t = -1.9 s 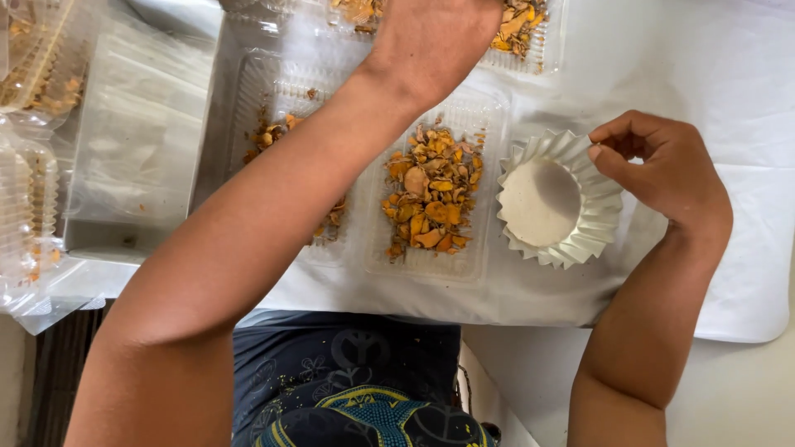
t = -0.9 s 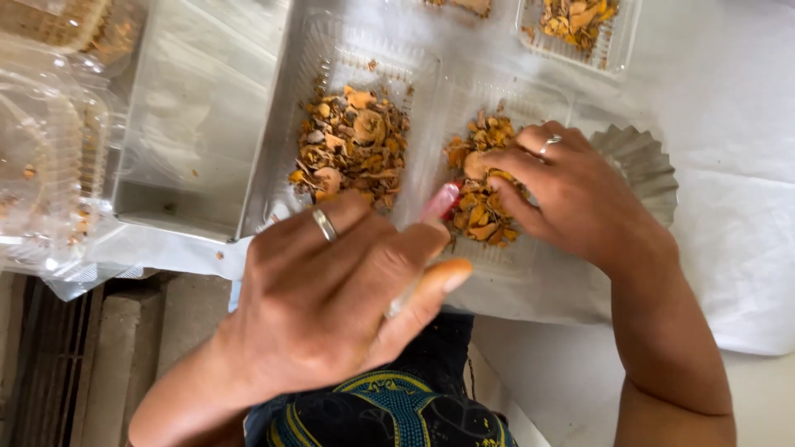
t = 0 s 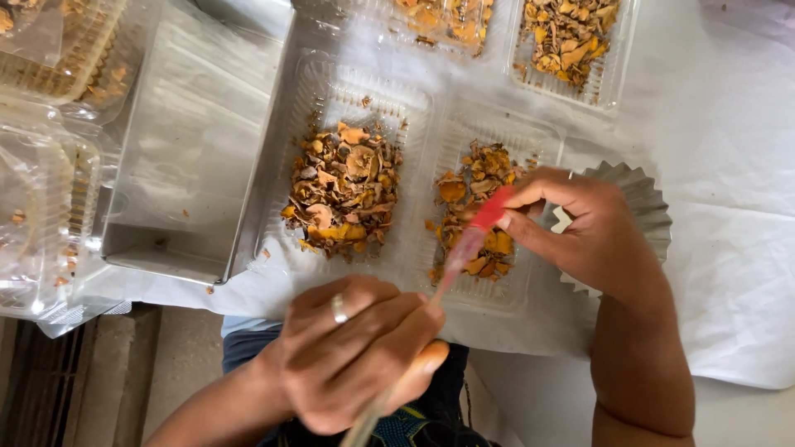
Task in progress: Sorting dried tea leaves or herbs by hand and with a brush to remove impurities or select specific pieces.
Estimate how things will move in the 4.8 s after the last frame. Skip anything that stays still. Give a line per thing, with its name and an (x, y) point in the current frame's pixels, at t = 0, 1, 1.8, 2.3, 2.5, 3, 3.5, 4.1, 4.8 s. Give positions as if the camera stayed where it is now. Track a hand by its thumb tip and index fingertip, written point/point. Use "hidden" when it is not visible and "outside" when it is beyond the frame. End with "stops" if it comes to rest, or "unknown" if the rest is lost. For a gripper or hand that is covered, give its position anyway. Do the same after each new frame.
red silicone brush with clear handle: (435, 302) (366, 285) (358, 295) (415, 328) (419, 326) (381, 318) (379, 316) (400, 331) (377, 329)
orange dried slice with dark rim: hidden (562, 194) (558, 222) (554, 244) stops
small round dried slice: hidden hidden hidden (509, 214) (517, 220) (565, 236) stops
pinch of dried orange slices: hidden hidden hidden hidden hidden hidden hidden (530, 232) (643, 232)
left hand: (446, 344)/(436, 318) (377, 288)/(384, 289) (374, 291)/(375, 278) (421, 367)/(420, 336) (444, 334)/(433, 315) (389, 343)/(394, 314) (388, 340)/(394, 309) (410, 345)/(407, 328) (391, 332)/(393, 319)
right hand: (503, 218)/(494, 213) (613, 200)/(602, 200) (483, 239)/(483, 231) (529, 212)/(532, 208) (526, 221)/(530, 214) (607, 198)/(620, 191) (469, 267)/(478, 258) (533, 233)/(543, 215) (671, 236)/(668, 215)

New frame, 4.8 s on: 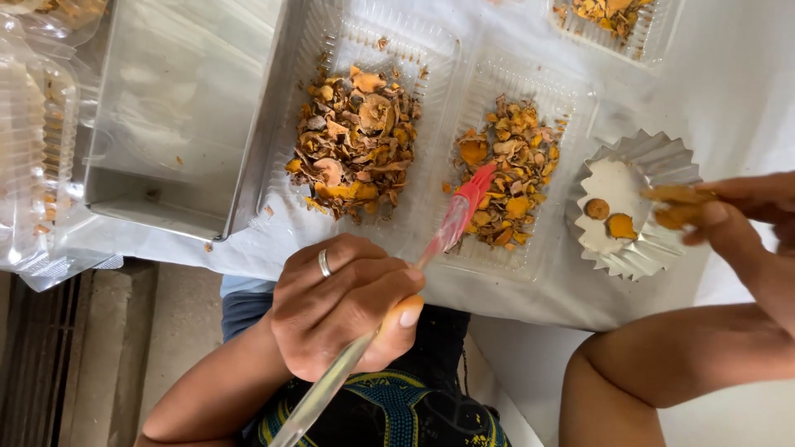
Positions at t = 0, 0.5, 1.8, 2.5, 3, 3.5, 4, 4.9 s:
red silicone brush with clear handle: (395, 298) (397, 290) (385, 289) (373, 292) (412, 299) (370, 289) (372, 305) (372, 298)
oblong dried orange slice: hidden (517, 206) (630, 196) hidden hidden hidden hidden hidden
thin dried orange slice: hidden hidden hidden (510, 201) (556, 191) (593, 198) hidden hidden
long dried orange slice: hidden hidden hidden hidden hidden hidden (507, 207) (632, 195)
left hand: (413, 303)/(412, 288) (412, 301)/(413, 282) (393, 304)/(394, 274) (378, 312)/(380, 278) (428, 310)/(425, 293) (386, 297)/(384, 274) (378, 328)/(375, 297) (387, 305)/(387, 280)
right hand: (708, 210)/(708, 187) (516, 219)/(535, 200) (640, 204)/(655, 177) (514, 202)/(512, 201) (562, 191)/(569, 186) (584, 187)/(608, 192) (518, 209)/(521, 200) (629, 193)/(651, 178)

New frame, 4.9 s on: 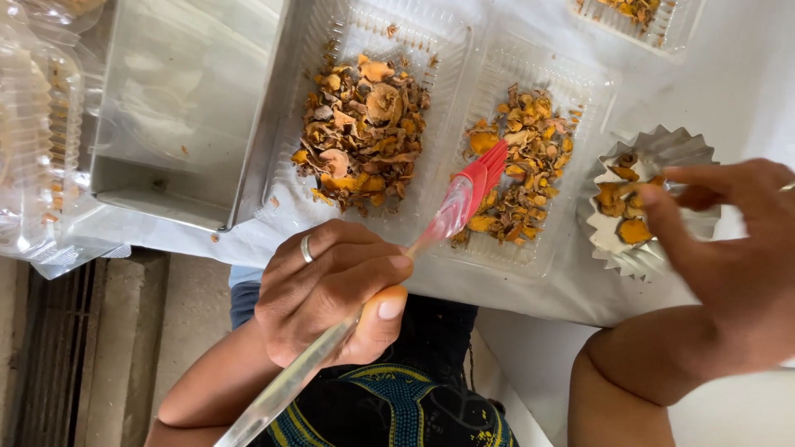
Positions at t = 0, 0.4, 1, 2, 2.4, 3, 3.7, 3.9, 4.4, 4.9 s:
red silicone brush with clear handle: (379, 288) (370, 288) (390, 317) (358, 285) (402, 308) (371, 293) (420, 293) (406, 305) (382, 285) (355, 281)
small dried orange piece: hidden hidden hidden (492, 197) (539, 200) hidden hidden hidden hidden hidden
left hand: (393, 295)/(394, 270) (379, 305)/(382, 271) (373, 365)/(383, 323) (365, 298)/(369, 270) (417, 315)/(417, 301) (381, 306)/(383, 274) (431, 300)/(431, 289) (416, 322)/(419, 295) (398, 287)/(398, 270) (367, 291)/(367, 270)
right hand: (646, 185)/(670, 169) (475, 232)/(476, 212) (560, 216)/(575, 177) (502, 204)/(502, 200) (550, 189)/(553, 176) (548, 171)/(563, 144) (571, 182)/(579, 178) (560, 190)/(571, 185) (680, 193)/(685, 191) (503, 206)/(513, 183)

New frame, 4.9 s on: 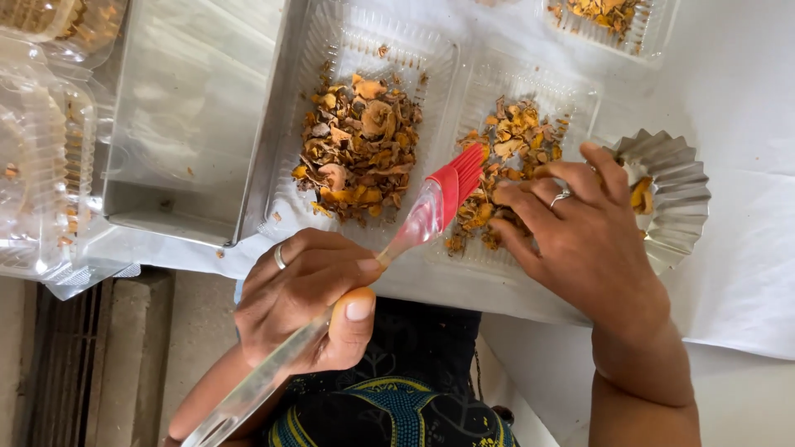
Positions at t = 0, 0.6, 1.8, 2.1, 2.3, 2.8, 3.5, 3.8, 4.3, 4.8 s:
red silicone brush with clear handle: (352, 288) (365, 295) (377, 291) (373, 297) (369, 303) (363, 303) (379, 310) (353, 284) (370, 288) (371, 292)
brownish round dried slice: hidden hidden (494, 211) (494, 211) (494, 211) (490, 220) (538, 205) (564, 197) hidden hidden
left hand: (363, 296)/(363, 277) (378, 296)/(380, 278) (394, 291)/(395, 277) (389, 299)/(390, 279) (382, 306)/(384, 287) (376, 304)/(378, 285) (402, 295)/(399, 299) (374, 274)/(369, 262) (391, 281)/(386, 266) (391, 283)/(389, 271)
right hand: (495, 213)/(503, 191) (496, 204)/(502, 192) (665, 164)/(673, 152) (507, 232)/(534, 190) (485, 235)/(494, 199) (495, 225)/(495, 207) (487, 220)/(502, 239) (581, 194)/(593, 205) (513, 253)/(524, 199) (496, 225)/(499, 203)

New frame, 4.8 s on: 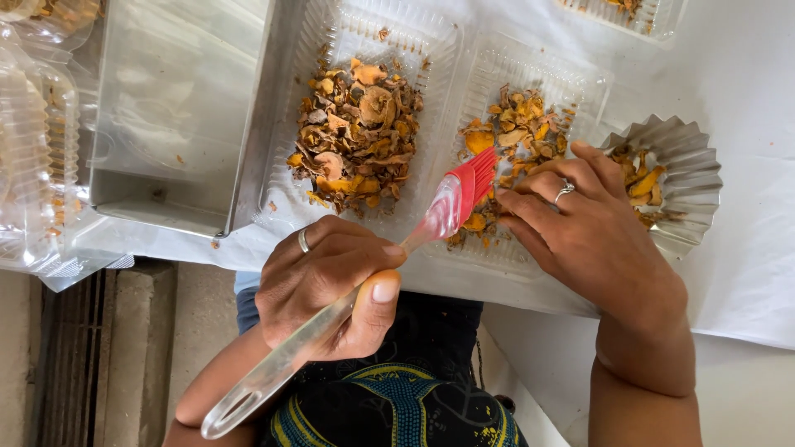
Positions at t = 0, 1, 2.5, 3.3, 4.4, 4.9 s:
red silicone brush with clear handle: (366, 286) (405, 294) (335, 286) (377, 290) (345, 278) (341, 282)
clump of dried orange slices: hidden hidden (482, 208) (565, 183) hidden hidden
left hand: (387, 277)/(385, 264) (420, 294)/(418, 289) (352, 285)/(352, 268) (393, 283)/(391, 270) (359, 271)/(359, 257) (361, 271)/(358, 256)
right hand: (499, 217)/(503, 194) (554, 185)/(564, 161) (481, 225)/(479, 198) (587, 189)/(587, 156) (493, 213)/(488, 175) (481, 214)/(479, 188)

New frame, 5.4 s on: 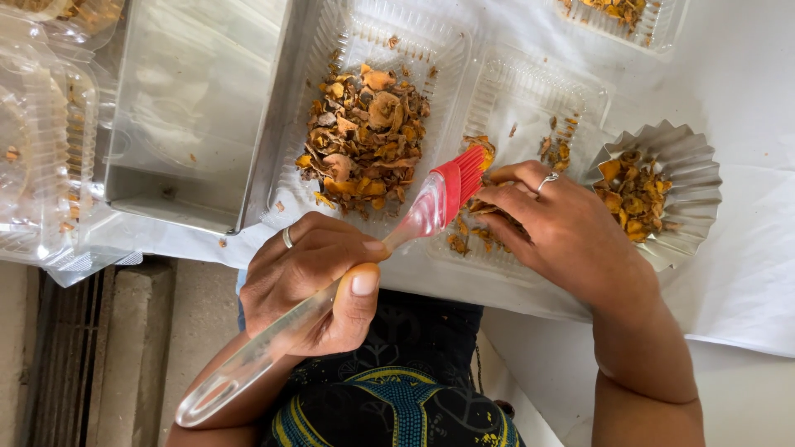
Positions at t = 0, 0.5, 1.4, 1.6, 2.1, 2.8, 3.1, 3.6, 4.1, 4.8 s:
red silicone brush with clear handle: (348, 279) (349, 292) (351, 279) (339, 280) (335, 279) (412, 281) (398, 276) (398, 275) (384, 301) (377, 289)
pinch of dried orange bits: (479, 205) (509, 189) hidden hidden hidden hidden hidden hidden hidden hidden
large round dried orange slice: (479, 150) (479, 150) hidden hidden (487, 165) (602, 148) (622, 204) stops
pinch of dried orange slices: hidden hidden hidden hidden hidden hidden hidden hidden (537, 183) (655, 166)
left hand: (369, 269)/(366, 255) (369, 288)/(369, 269) (371, 271)/(368, 257) (357, 274)/(354, 259) (357, 271)/(354, 252) (439, 274)/(430, 270) (419, 269)/(414, 259) (417, 269)/(413, 255) (393, 316)/(394, 289) (398, 279)/(397, 275)
right hand: (484, 218)/(482, 195) (514, 198)/(514, 183) (633, 171)/(654, 139) (514, 165)/(511, 124) (485, 169)/(492, 155) (624, 149)/(639, 143) (660, 180)/(689, 145) (511, 232)/(513, 202) (530, 199)/(534, 181) (655, 181)/(686, 145)

